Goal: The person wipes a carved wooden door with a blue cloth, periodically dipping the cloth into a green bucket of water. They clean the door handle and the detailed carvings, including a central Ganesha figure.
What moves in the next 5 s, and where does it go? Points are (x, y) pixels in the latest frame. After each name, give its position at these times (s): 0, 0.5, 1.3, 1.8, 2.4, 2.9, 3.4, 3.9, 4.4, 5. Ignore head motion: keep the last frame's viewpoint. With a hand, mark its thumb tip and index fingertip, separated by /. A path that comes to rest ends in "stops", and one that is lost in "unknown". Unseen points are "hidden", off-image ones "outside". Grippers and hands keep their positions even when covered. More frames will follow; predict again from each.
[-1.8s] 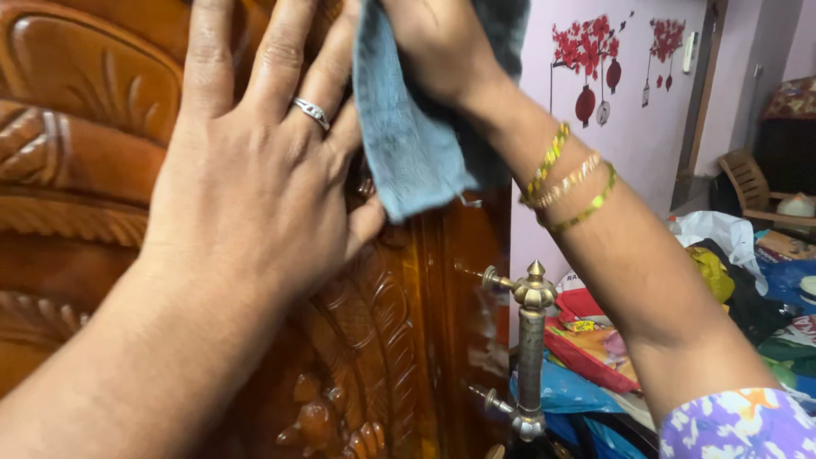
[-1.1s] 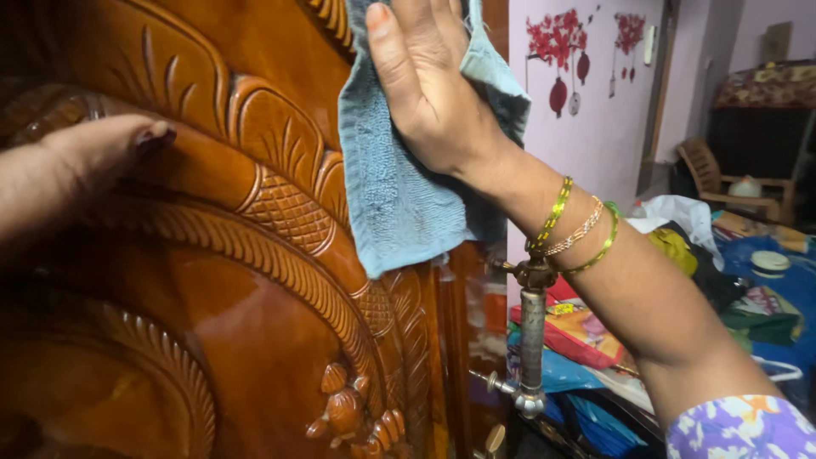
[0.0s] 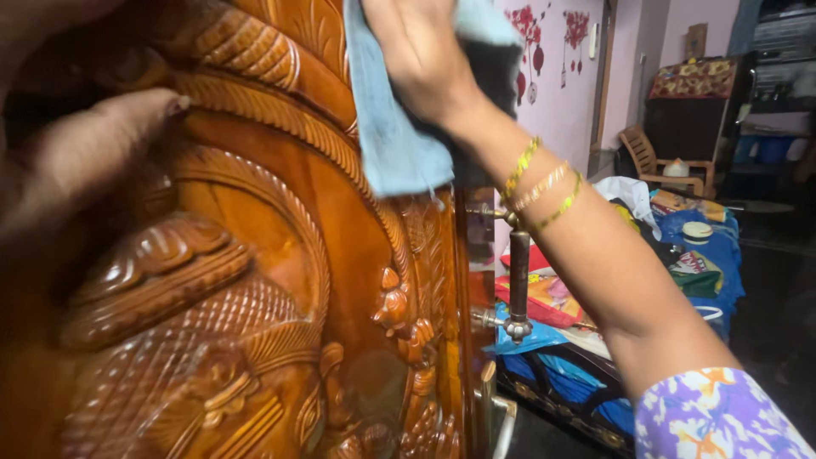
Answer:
light blue cloth: (414, 115) (401, 171) (406, 190) (373, 195) (423, 238) (427, 250) (422, 235) (423, 248) (443, 300) (437, 288)
left hand: (128, 121)/(135, 12) (73, 130)/(104, 40) (48, 138)/(96, 64) (30, 132)/(86, 68) (29, 132)/(81, 57) (42, 153)/(94, 88) (44, 161)/(101, 103) (61, 180)/(115, 128) (72, 212)/(116, 159) (174, 245)/(177, 185)
right hand: (375, 12)/(365, 0) (365, 115)/(356, 36) (386, 90)/(391, 40) (326, 16)/outside (391, 67)/(389, 54) (411, 93)/(402, 69) (367, 34)/(365, 13) (403, 131)/(392, 91) (402, 333)/(379, 274) (401, 330)/(375, 270)

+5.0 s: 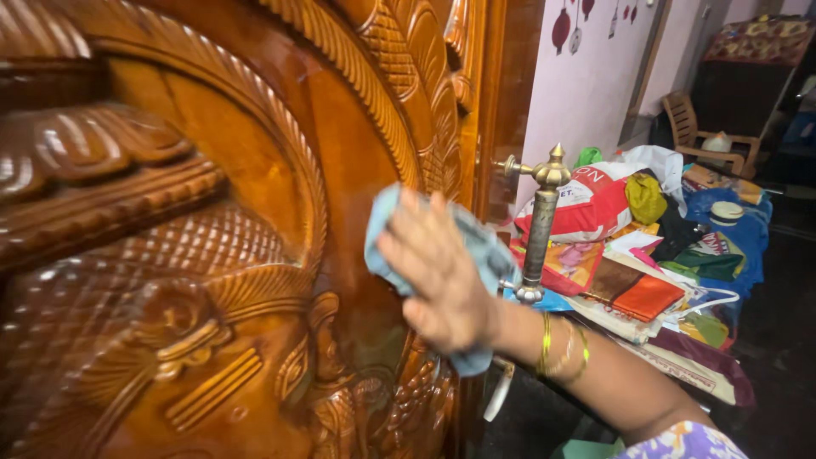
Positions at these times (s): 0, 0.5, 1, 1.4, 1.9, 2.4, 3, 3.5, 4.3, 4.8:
light blue cloth: (453, 261) (410, 337) (401, 324) (404, 363) (433, 358) (434, 293) (445, 312) (439, 359) (447, 335) outside
left hand: (151, 179)/(162, 108) (322, 364)/(297, 294) (506, 396)/(422, 357) (469, 339)/(405, 328) (474, 319)/(467, 287) (481, 263)/(473, 224) (500, 264)/(461, 231) (468, 312)/(451, 292) (374, 311)/(380, 285) outside
right hand: (409, 303)/(387, 235) (386, 341)/(377, 287) (427, 356)/(405, 320) (532, 287)/(534, 263) (542, 252)/(569, 215) (537, 248)/(565, 209) (538, 250)/(564, 211) (531, 253)/(555, 213) (528, 262)/(553, 224) (520, 267)/(534, 237)

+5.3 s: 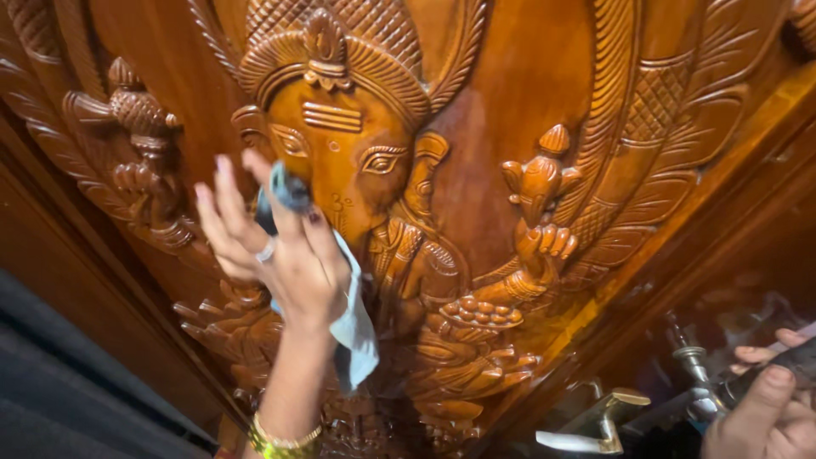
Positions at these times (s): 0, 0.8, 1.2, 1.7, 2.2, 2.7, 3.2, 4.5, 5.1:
light blue cloth: (334, 287) (305, 261) (288, 263) (256, 247) (259, 240) (272, 235) (264, 234) (327, 321) (237, 217)
left hand: (305, 208)/(256, 163) (288, 165)/(273, 122) (307, 224)/(308, 207) (294, 175)/(280, 142) (282, 175)/(270, 150) (298, 177)/(295, 158) (289, 168)/(291, 155) (311, 298)/(332, 255) (280, 222)/(262, 167)
right hand: (787, 370)/(732, 366) (786, 376)/(749, 353) (748, 384)/(741, 375) (514, 334)/(551, 323) (402, 301)/(426, 271) (403, 299)/(428, 271) (407, 300)/(429, 272) (354, 307)/(379, 273) (273, 148)/(249, 109)

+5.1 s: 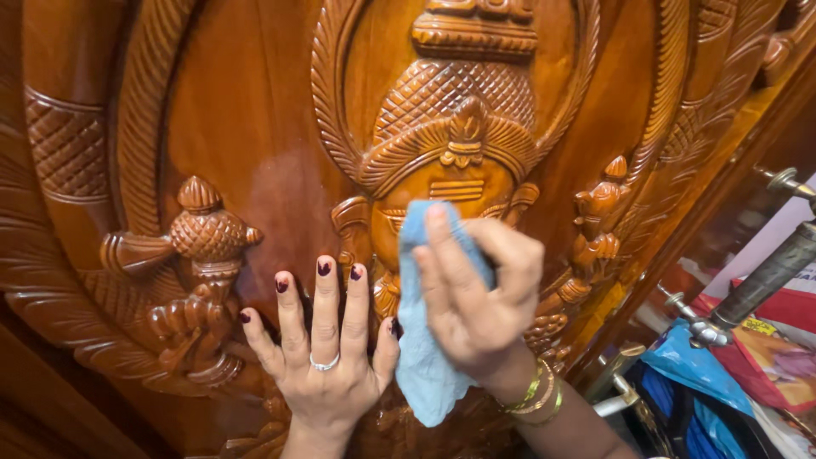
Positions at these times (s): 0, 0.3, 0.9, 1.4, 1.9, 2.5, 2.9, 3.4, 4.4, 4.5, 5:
light blue cloth: (431, 319) (419, 338) (415, 322) (443, 333) (466, 336) (488, 330) (494, 335) (481, 349) (488, 332) (489, 332) (472, 350)
left hand: (385, 315)/(357, 266) (376, 313)/(352, 266) (376, 313)/(352, 265) (379, 314)/(356, 265) (376, 316)/(352, 270) (374, 320)/(352, 274) (375, 323)/(354, 275) stops
right hand: (424, 243)/(442, 214) (417, 275)/(412, 255) (401, 262)/(390, 227) (458, 269)/(462, 249) (464, 264)/(505, 247) (507, 234)/(527, 213) (504, 245)/(506, 221) (480, 248)/(484, 229) (506, 223)/(522, 213) (504, 225)/(520, 215) (473, 245)/(484, 229)

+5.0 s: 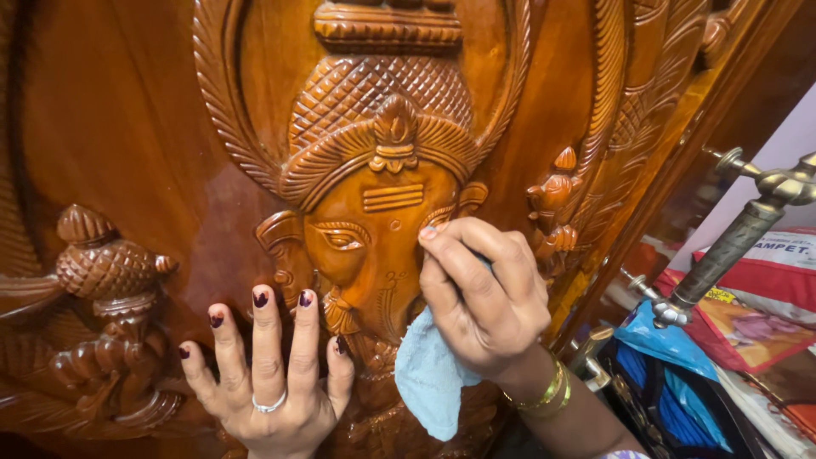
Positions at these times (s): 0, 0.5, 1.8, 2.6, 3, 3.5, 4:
light blue cloth: (433, 357) (443, 346) (447, 347) (441, 340) (442, 346) stops
right hand: (428, 246)/(435, 230) (449, 235)/(455, 219) (451, 233)/(455, 219) (437, 234)/(437, 211) (456, 215)/(459, 201) (428, 247)/(427, 224) (443, 244)/(442, 225)

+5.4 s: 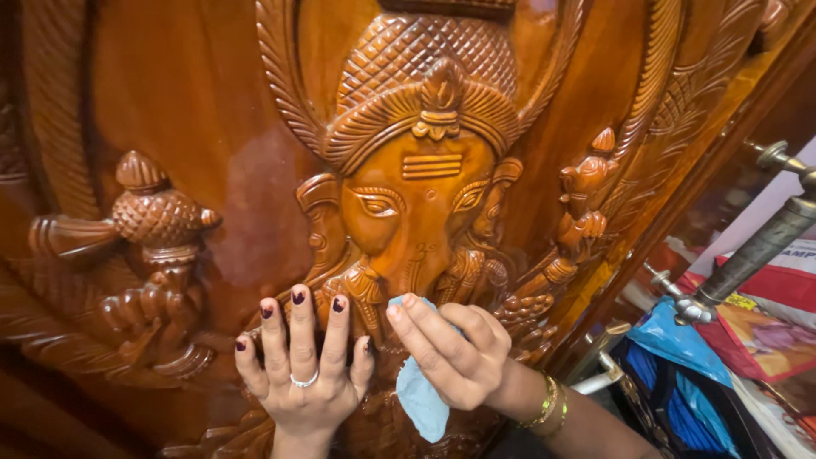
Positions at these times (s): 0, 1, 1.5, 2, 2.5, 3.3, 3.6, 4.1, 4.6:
light blue cloth: (423, 380) (430, 390) (423, 411) (402, 385) (391, 392) (360, 414) (347, 426) (337, 448) (342, 419)
left hand: (361, 334)/(339, 294) (371, 353)/(349, 316) (371, 371)/(354, 336) (374, 386)/(366, 353) (372, 389)/(366, 356) (363, 396)/(358, 365) (361, 398)/(356, 368) (353, 405)/(356, 375) (343, 415)/(358, 379)
right hand: (416, 326)/(398, 303) (442, 346)/(427, 319) (415, 327)/(422, 314) (402, 290)/(416, 281) (406, 304)/(418, 295) (374, 314)/(345, 280) (358, 317)/(334, 287) (359, 319)/(331, 299) (365, 289)/(352, 272)

